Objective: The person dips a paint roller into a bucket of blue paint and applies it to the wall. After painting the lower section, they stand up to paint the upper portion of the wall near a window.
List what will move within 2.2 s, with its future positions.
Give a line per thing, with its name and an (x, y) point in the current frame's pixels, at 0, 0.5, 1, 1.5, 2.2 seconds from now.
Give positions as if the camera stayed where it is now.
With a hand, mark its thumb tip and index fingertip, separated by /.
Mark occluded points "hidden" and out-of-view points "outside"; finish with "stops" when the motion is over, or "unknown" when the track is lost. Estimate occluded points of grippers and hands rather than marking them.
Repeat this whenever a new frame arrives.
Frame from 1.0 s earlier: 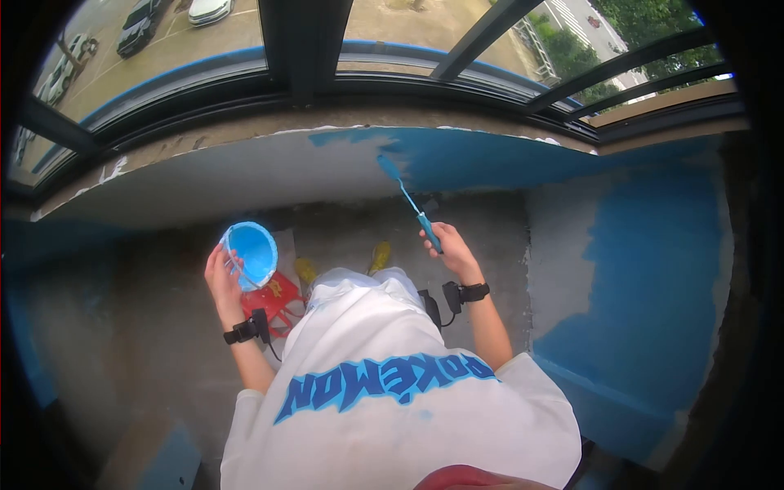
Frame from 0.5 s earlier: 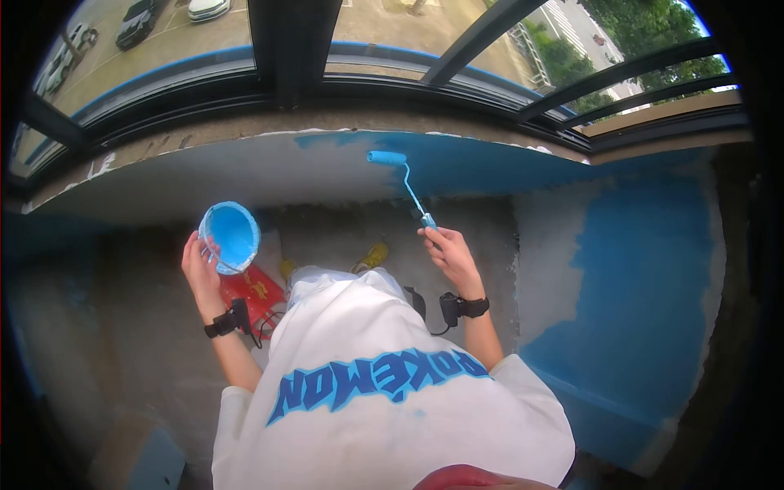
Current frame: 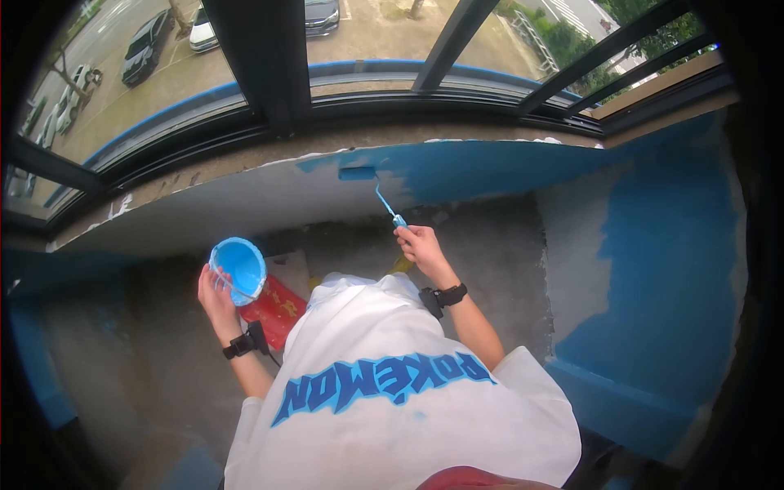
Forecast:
small blue paint roller: (385, 202) (396, 203) (405, 200) (422, 195) (392, 201)
right hand: (399, 229)/(397, 236) (403, 223)/(405, 235) (411, 223)/(413, 234) (437, 225)/(431, 234) (413, 225)/(406, 233)

